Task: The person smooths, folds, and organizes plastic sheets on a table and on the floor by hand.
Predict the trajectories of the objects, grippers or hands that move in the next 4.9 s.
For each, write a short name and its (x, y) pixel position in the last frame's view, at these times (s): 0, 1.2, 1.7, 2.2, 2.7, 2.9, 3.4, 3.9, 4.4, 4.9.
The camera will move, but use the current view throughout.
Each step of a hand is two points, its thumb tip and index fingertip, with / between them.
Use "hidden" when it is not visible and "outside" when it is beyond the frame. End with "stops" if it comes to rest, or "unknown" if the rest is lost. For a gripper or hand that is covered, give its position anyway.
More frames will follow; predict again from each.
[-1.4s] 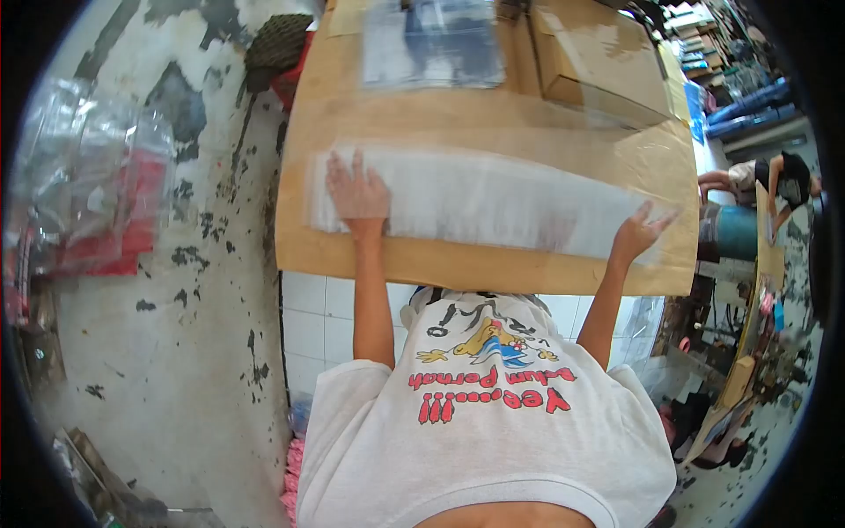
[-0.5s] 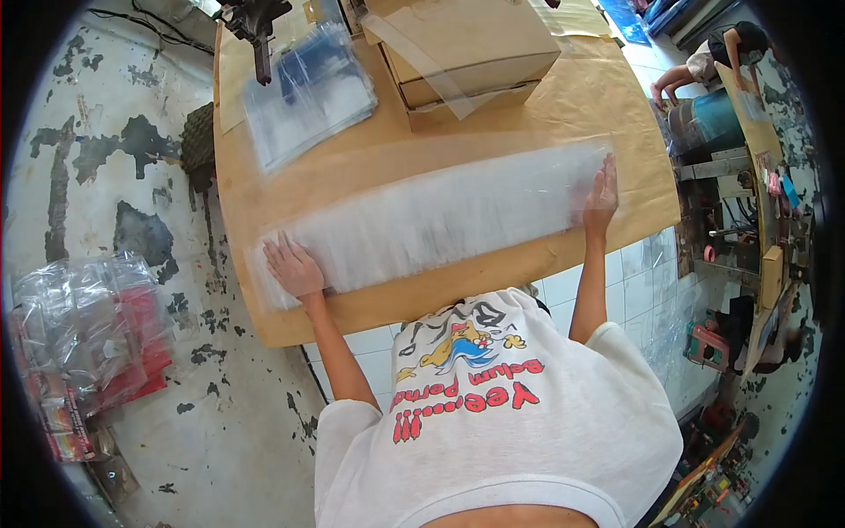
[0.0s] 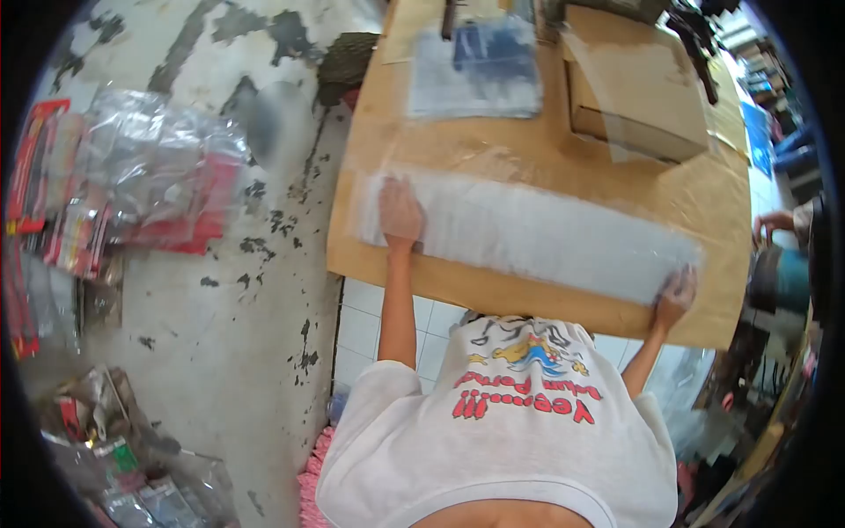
long stack of clear plastic sheets: (535, 235) (530, 228) (537, 236) (517, 233) (521, 231) (516, 230) (489, 230) (490, 232) (457, 238) (551, 237)
left hand: (414, 197)/(406, 176) (308, 194)/(314, 198) (431, 218)/(416, 194) (423, 218)/(410, 194) (424, 216)/(411, 193) (423, 215)/(409, 193) (421, 216)/(405, 194) (421, 217)/(404, 194) (415, 218)/(397, 198) (430, 214)/(415, 191)
right hand: (679, 278)/(689, 270) (679, 274)/(689, 266) (683, 278)/(692, 268) (711, 293)/(708, 301) (685, 294)/(689, 311) (682, 290)/(691, 304) (346, 282)/(345, 263) (330, 201)/(339, 178) (570, 188)/(596, 162) (695, 219)/(690, 205)

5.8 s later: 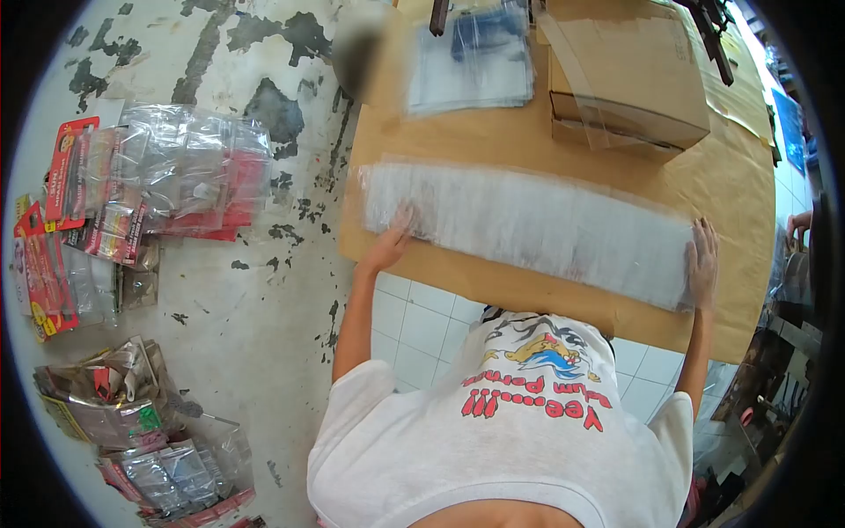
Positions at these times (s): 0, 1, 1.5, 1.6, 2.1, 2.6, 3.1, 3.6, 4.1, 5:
long stack of clear plastic sheets: (535, 224) (515, 217) (518, 222) (506, 220) (475, 219) (495, 222) (508, 221) (539, 227) (559, 231) (549, 229)
left hand: (413, 234)/(412, 210) (423, 205)/(406, 183) (424, 206)/(410, 183) (423, 203)/(408, 181) (416, 205)/(402, 183) (424, 205)/(409, 183) stops
right hand: (694, 242)/(700, 222) (706, 283)/(710, 267) (686, 293)/(699, 293) (680, 262)/(696, 259) (357, 264)/(351, 247) (336, 203)/(341, 177) (557, 205)/(577, 183) (641, 235)/(663, 222) (697, 249)/(721, 247) (707, 293)/(717, 293)

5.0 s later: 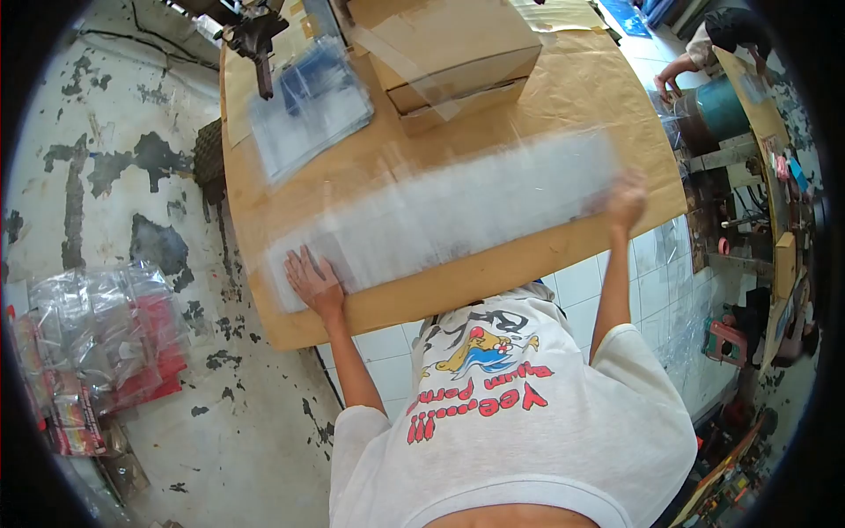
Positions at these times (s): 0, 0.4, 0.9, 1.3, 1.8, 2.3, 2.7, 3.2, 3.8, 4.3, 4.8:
long stack of clear plastic sheets: (446, 214) (425, 220) (427, 219) (440, 216) (430, 216) (421, 223) (414, 229) (417, 223) (391, 233) (374, 238) (372, 245)
left hand: (323, 260)/(302, 248) (317, 255)/(296, 244) (320, 261)/(299, 250) (322, 260)/(299, 250) (304, 267)/(282, 257) (300, 270)/(282, 258) (322, 315)/(324, 292) (336, 299)/(303, 273) (317, 278)/(301, 266) (297, 258)/(282, 255) (297, 253)/(271, 243)
right hand: (618, 177)/(627, 170) (358, 224)/(353, 185) (524, 167)/(518, 144) (612, 167)/(618, 167) (603, 174)/(608, 168) (606, 184)/(600, 167) (608, 179)/(596, 152) (612, 179)/(600, 154) (603, 167)/(589, 137) (279, 329)/(267, 311) (275, 277)/(267, 251)

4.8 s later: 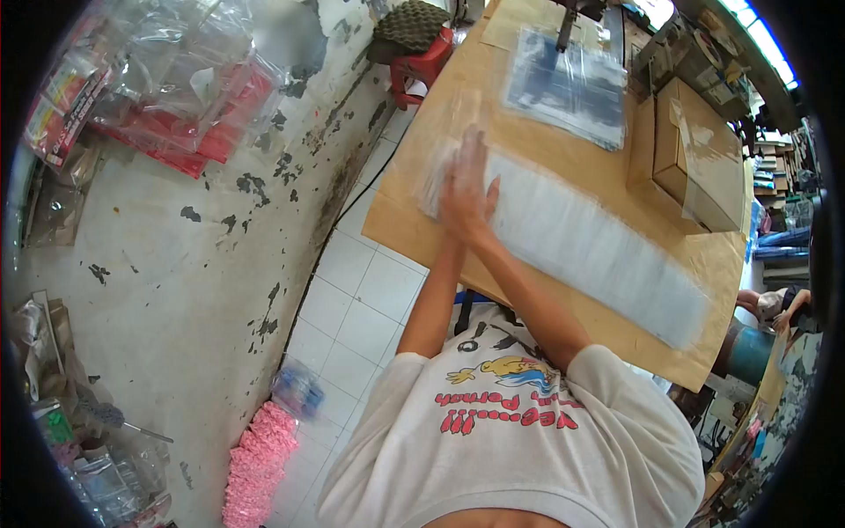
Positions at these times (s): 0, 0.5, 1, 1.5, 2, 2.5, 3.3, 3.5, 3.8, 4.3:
long stack of clear plastic sheets: (574, 238) (600, 250) (601, 253) (624, 260) (611, 263) (628, 261) (606, 253) (597, 247) stops
left hand: (498, 178)/(488, 148) (500, 181)/(490, 155) (496, 181)/(485, 156) (495, 180)/(485, 155) (497, 180)/(489, 154) (495, 179)/(486, 152) (476, 225)/(473, 212) (431, 157)/(437, 139) (424, 138)/(429, 127) (449, 192)/(444, 167)
right hand: (454, 174)/(472, 149) (634, 246)/(655, 237) (632, 240)/(644, 223) (682, 296)/(696, 287) (655, 269)/(666, 254) (709, 307)/(716, 303) (695, 310)/(702, 303) stops

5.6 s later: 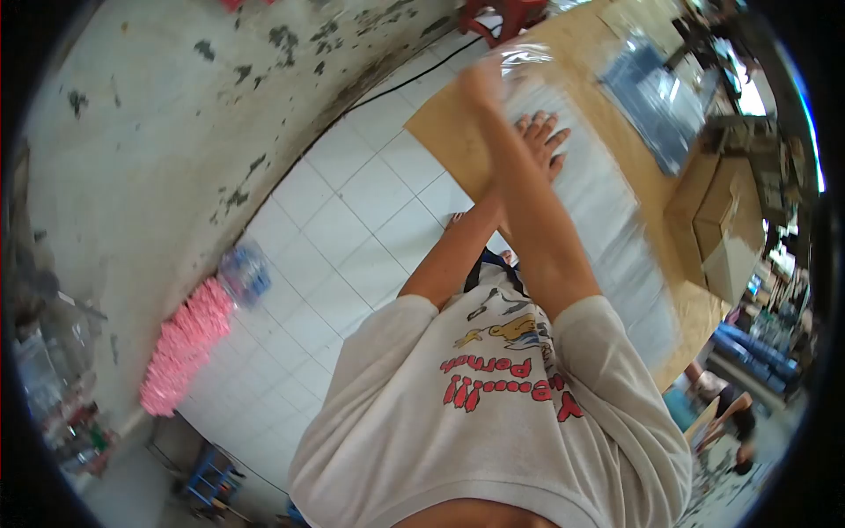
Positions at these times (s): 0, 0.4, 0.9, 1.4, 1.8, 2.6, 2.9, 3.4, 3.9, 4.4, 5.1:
long stack of clear plastic sheets: (601, 218) (605, 225) (623, 260) (627, 271) (622, 265) (611, 264) (621, 283) (624, 287) (638, 297) (634, 291) (616, 267)
left hand: (563, 156)/(566, 129) (563, 158)/(567, 132) (542, 187)/(552, 164) (609, 284)/(604, 290) (619, 285)/(604, 285) (533, 145)/(508, 129) (528, 148)/(514, 139) (555, 167)/(551, 163) (600, 212)/(610, 212) (586, 206)/(600, 210) (528, 188)/(527, 180)
right hand: (462, 73)/(473, 66) (712, 217)/(734, 213) (656, 306)/(665, 301) (640, 250)/(653, 237) (627, 250)/(646, 235) (632, 254)/(644, 235) (653, 318)/(667, 322) (620, 327)/(603, 320) (607, 299)/(592, 282) (603, 290)/(595, 263) (648, 330)/(644, 323)

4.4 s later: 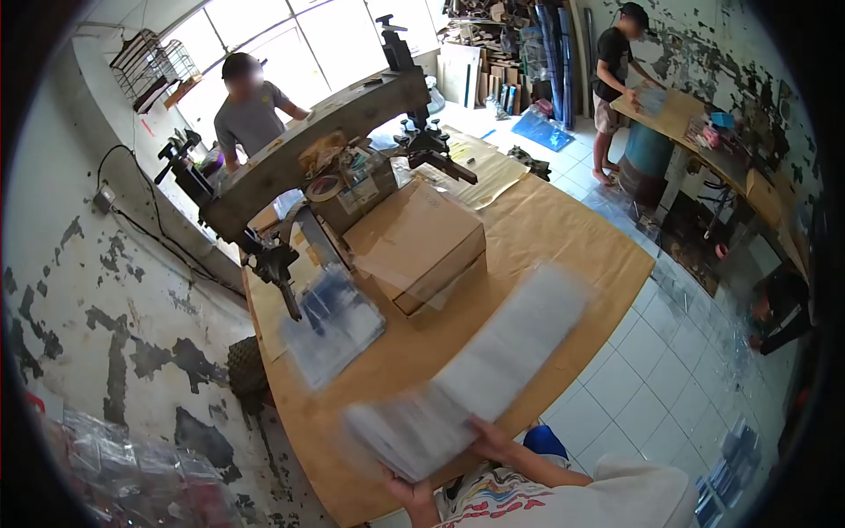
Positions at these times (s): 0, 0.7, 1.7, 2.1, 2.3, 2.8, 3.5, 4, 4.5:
long stack of clear plastic sheets: (475, 376) (448, 406) (451, 402) (445, 396) (474, 401) (609, 453) outside hidden hidden
left hand: (377, 459)/(385, 442) (373, 488)/(376, 477) (369, 476)/(362, 474) (355, 469)/(355, 465) (362, 461)/(361, 454) (552, 452)/(538, 437) (717, 484)/(717, 484) unknown
right hand: (473, 413)/(456, 413) (522, 338)/(523, 332) (525, 349)/(533, 349) (522, 342)/(526, 345) (554, 363)/(559, 361) (666, 467)/(660, 471) unknown

